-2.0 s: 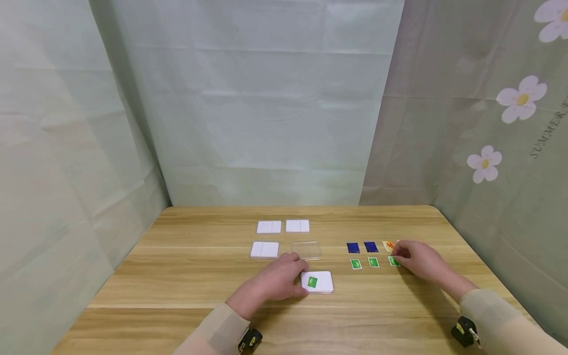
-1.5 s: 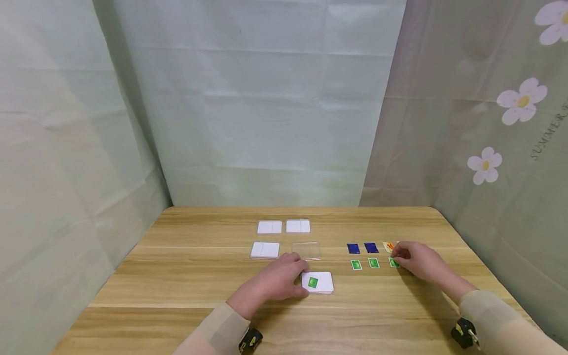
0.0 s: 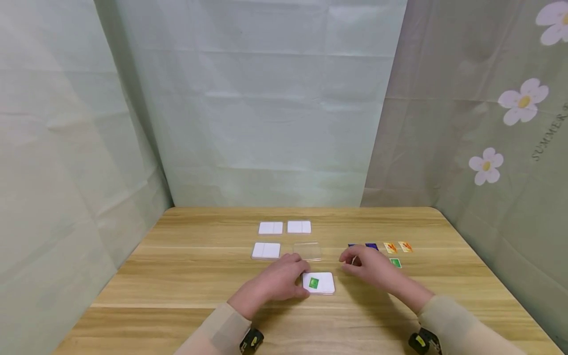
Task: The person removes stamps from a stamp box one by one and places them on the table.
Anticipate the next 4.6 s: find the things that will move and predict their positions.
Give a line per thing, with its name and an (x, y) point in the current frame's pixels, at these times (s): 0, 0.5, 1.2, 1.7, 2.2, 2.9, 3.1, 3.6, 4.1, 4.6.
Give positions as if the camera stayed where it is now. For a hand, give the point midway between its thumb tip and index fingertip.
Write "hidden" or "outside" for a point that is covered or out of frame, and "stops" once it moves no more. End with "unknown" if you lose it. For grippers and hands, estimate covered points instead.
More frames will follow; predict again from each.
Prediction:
green stamp: (313, 283) (313, 283) (314, 284) (315, 281) (317, 277) (319, 271) (321, 270) (331, 265) (357, 261) (384, 252)
right hand: (332, 267) (317, 274) (308, 281) (310, 280) (309, 280) (313, 274) (315, 270) (326, 265) (351, 261) (376, 250)

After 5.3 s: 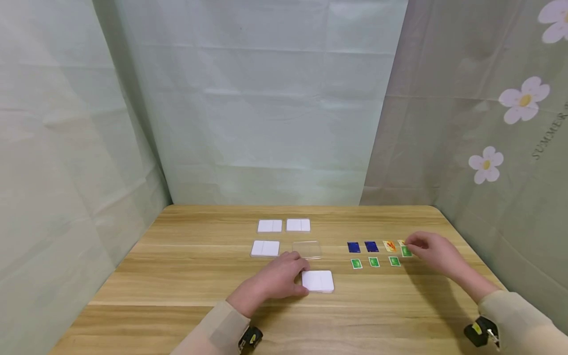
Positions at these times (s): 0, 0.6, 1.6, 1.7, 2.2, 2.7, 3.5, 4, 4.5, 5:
right hand: (398, 248) (405, 255) (403, 258) (403, 258) (403, 258) (389, 253) (339, 264) (323, 278) (319, 284) (319, 284)

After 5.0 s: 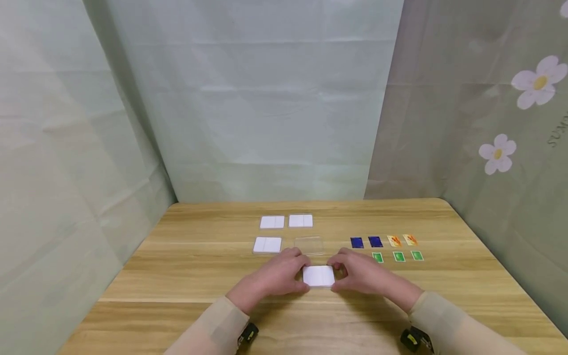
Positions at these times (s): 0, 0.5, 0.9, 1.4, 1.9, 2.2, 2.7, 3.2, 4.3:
clear plastic box lid: (309, 245) (309, 245) (309, 245) (310, 244) (311, 245) (311, 245) (312, 246) (317, 254) (319, 274)
left hand: (299, 280) (295, 256) (294, 245) (294, 244) (294, 245) (294, 246) (296, 248) (299, 256) (302, 277)
right hand: (320, 281) (320, 257) (315, 248) (311, 246) (310, 247) (309, 248) (311, 250) (316, 257) (321, 278)

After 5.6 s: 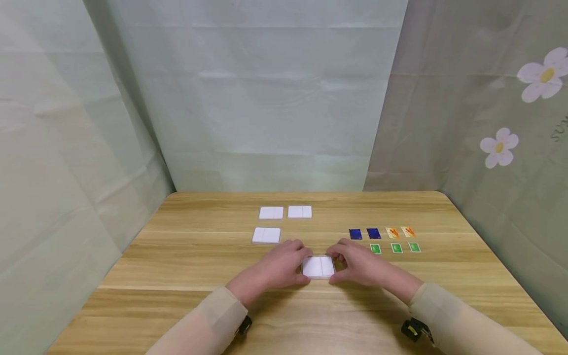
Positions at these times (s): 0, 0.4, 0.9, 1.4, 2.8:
white stamp box base: (318, 267) (318, 266) (318, 267) (318, 267) (309, 242)
clear plastic box lid: (318, 266) (318, 266) (318, 266) (318, 267) (309, 241)
left hand: (301, 269) (299, 274) (300, 288) (300, 297) (296, 266)
right hand: (318, 269) (321, 271) (324, 287) (326, 292) (313, 262)

